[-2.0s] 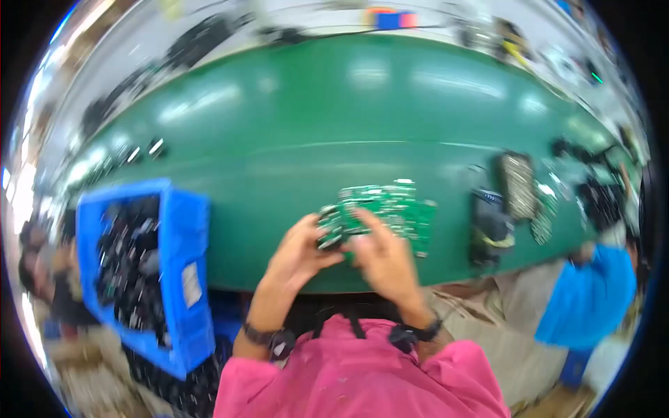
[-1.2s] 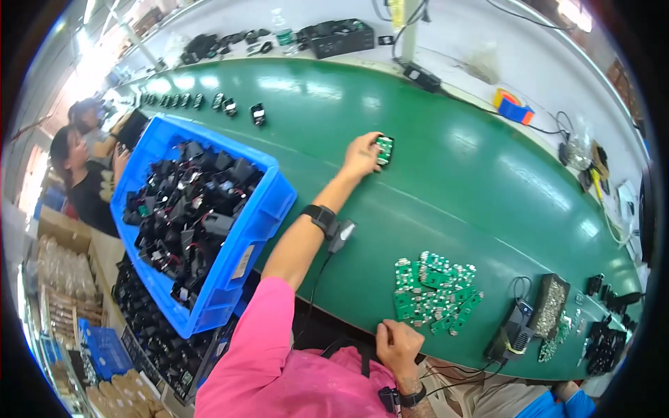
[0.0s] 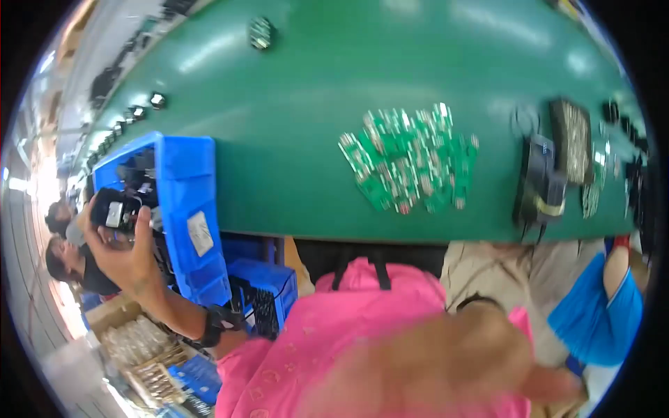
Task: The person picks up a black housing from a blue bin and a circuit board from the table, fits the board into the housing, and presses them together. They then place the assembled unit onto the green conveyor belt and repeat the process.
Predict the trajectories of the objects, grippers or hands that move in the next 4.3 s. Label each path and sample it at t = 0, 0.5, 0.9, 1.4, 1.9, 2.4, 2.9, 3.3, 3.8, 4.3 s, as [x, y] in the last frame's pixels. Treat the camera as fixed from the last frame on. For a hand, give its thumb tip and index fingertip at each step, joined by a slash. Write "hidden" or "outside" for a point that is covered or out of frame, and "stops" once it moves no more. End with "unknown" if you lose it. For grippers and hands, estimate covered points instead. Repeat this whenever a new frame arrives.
black plastic housing: [116, 211] [308, 224] [328, 235] [329, 232] [319, 210] [353, 191] [372, 188] [359, 189] [356, 180] [361, 196]
green circuit board: hidden hidden hidden hidden [328, 152] [382, 176] [386, 196] [361, 191] [354, 187] hidden
left hand: [146, 208]/[103, 193] [332, 244]/[297, 196] [342, 250]/[325, 206] [341, 256]/[324, 198] [328, 218]/[325, 217] [365, 203]/[368, 209] [378, 207]/[378, 199] [378, 218]/[366, 160] [365, 197]/[365, 168] [370, 205]/[369, 175]
right hand: [391, 285]/[360, 235] [381, 297]/[389, 229] [342, 268]/[352, 262] [362, 170]/[377, 152] [331, 166]/[338, 151] [390, 186]/[379, 168] [388, 216]/[383, 188] [368, 209]/[367, 183] [370, 208]/[368, 185] [367, 206]/[368, 200]

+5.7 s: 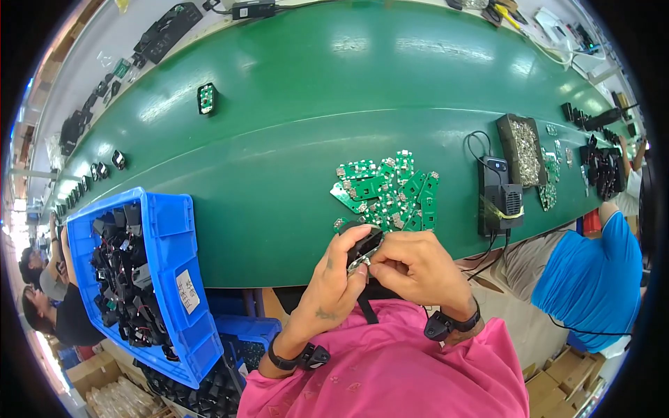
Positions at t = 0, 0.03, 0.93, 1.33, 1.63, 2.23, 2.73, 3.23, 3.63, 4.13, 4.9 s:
black plastic housing: [363, 248] [364, 248] [358, 229] [348, 241] [356, 241] [352, 251] [333, 266] [339, 269] [342, 268] [336, 270] [259, 214]
green circuit board: [361, 261] [362, 261] [367, 240] [353, 255] [366, 259] [356, 261] [338, 275] [340, 274] [342, 270] [336, 273] [256, 216]
left hand: [359, 266]/[363, 228] [358, 266]/[363, 229] [341, 248]/[326, 205] [343, 251]/[327, 210] [347, 240]/[329, 206] [341, 244]/[330, 217] [324, 264]/[316, 234] [336, 275]/[328, 240] [339, 266]/[334, 240] [336, 268]/[331, 237] [260, 211]/[274, 203]
right hand: [380, 268]/[381, 265] [380, 269]/[381, 267] [369, 235]/[375, 238] [341, 249]/[345, 249] [354, 250]/[360, 256] [348, 251]/[354, 253] [343, 270]/[345, 272] [353, 266]/[363, 269] [353, 264]/[351, 237] [348, 263]/[341, 235] [330, 261]/[330, 232]

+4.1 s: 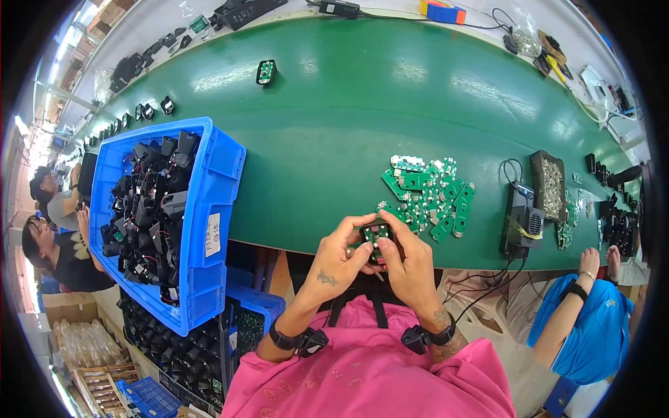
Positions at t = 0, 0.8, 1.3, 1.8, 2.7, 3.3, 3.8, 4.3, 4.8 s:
black plastic housing: [375, 240] [322, 169] [321, 121] [311, 71] [304, 70] stops
green circuit board: [375, 241] [323, 169] [322, 122] [312, 72] stops
black plastic housing: hidden hidden hidden hidden [186, 138] [295, 209] [333, 242] [340, 225] [353, 213]
green circuit board: hidden hidden hidden hidden hidden hidden [354, 245] [355, 234] [367, 228]
left hand: [370, 245]/[372, 216] [316, 174]/[329, 171] [314, 122]/[318, 110] [304, 72]/[305, 64] [197, 135]/[177, 130] [279, 208]/[272, 179] [335, 249]/[334, 230] [334, 227]/[336, 215] [355, 225]/[354, 200]
right hand: [383, 242]/[383, 215] [364, 240]/[370, 213] [357, 250]/[357, 242] [355, 253]/[356, 247] [376, 242]/[383, 230] [408, 227]/[403, 236] [376, 232]/[356, 234] [385, 226]/[368, 237] [398, 223]/[384, 233]

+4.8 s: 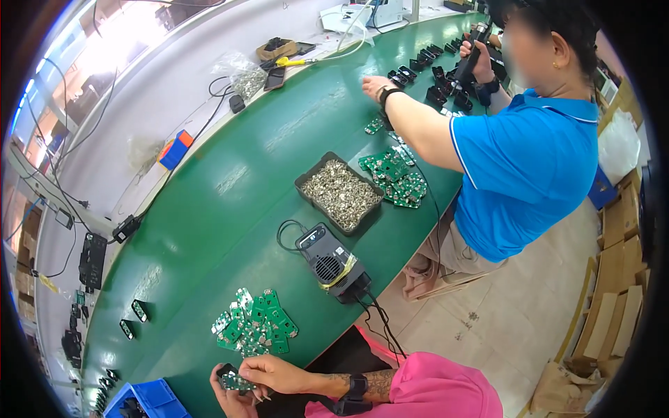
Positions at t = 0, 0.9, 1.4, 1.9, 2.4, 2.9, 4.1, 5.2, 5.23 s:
black plastic housing: [229, 376] [238, 372] [243, 370] [244, 377] [244, 364] [247, 358] [253, 357] [252, 367] [249, 369]
green circuit board: [237, 382] [272, 359] [272, 353] [282, 343] [252, 371] [252, 366] [257, 365] [256, 372] [252, 374]
left hand: [235, 383]/[224, 367] [261, 380]/[227, 354] [263, 379]/[228, 353] [266, 383]/[231, 356] [258, 385]/[232, 357] [254, 371]/[239, 350] [261, 373]/[235, 349] [260, 381]/[238, 357] [256, 382]/[233, 359]
right hand: [241, 371]/[244, 381] [264, 353]/[261, 363] [265, 347]/[261, 355] [273, 343]/[273, 349] [256, 364]/[253, 351] [257, 358]/[259, 346] [266, 369]/[266, 368] [269, 381]/[270, 376] [263, 381]/[263, 374]

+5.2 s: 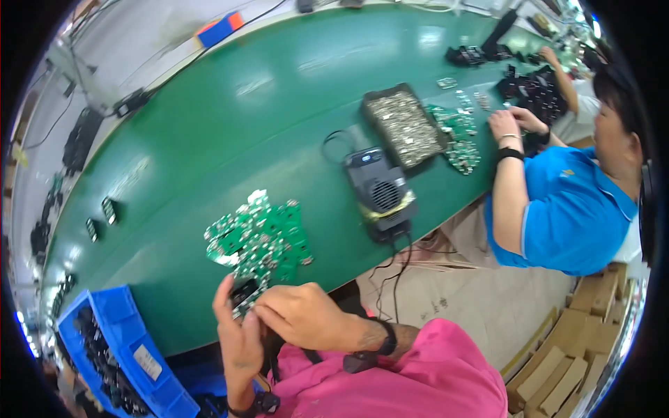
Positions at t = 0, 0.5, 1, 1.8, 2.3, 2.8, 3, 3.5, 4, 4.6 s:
black plastic housing: [244, 295] [237, 295] [244, 298] [233, 305] [248, 302] [244, 294] [246, 291] [243, 297] [237, 291] [151, 180]
green circuit board: [248, 303] [241, 307] [249, 314] [237, 316] [249, 304] [244, 295] [246, 293] [243, 298] [236, 292] [151, 180]
left hand: [249, 313]/[228, 279] [253, 308]/[219, 279] [254, 309]/[226, 283] [236, 315]/[211, 293] [248, 311]/[231, 288] [239, 301]/[231, 280] [239, 300]/[227, 277] [241, 303]/[230, 287] [236, 298]/[219, 281] [143, 185]/[141, 173]
right hand: [263, 315]/[264, 306] [253, 314]/[259, 306] [246, 307]/[263, 312] [252, 318]/[253, 315] [257, 301]/[259, 289] [251, 298]/[240, 267] [253, 292]/[246, 268] [251, 298]/[240, 275] [240, 290]/[231, 266] [241, 315]/[242, 312]

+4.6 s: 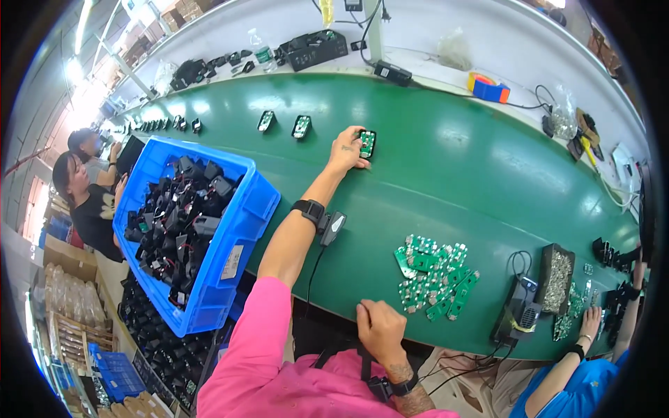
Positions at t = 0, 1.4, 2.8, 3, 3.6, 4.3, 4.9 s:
black plastic housing: [366, 144] [351, 132] stops
green circuit board: [366, 144] [350, 132] stops
black plastic housing: hidden [347, 326] [321, 297] [323, 295] [367, 268] [352, 260] [341, 267]
green circuit board: hidden hidden [427, 262] [433, 258] [407, 263] [379, 264] [346, 274]
left hand: [358, 142]/[362, 131] [347, 335]/[344, 303] [321, 300]/[322, 278] [331, 298]/[332, 279] [390, 284]/[363, 249] [366, 276]/[354, 247] [343, 283]/[339, 252]
right hand: [361, 307]/[364, 306] [364, 307]/[361, 292] [424, 266]/[435, 253] [432, 258]/[441, 254] [404, 276]/[417, 268] [388, 279]/[385, 273] [361, 292]/[357, 285]

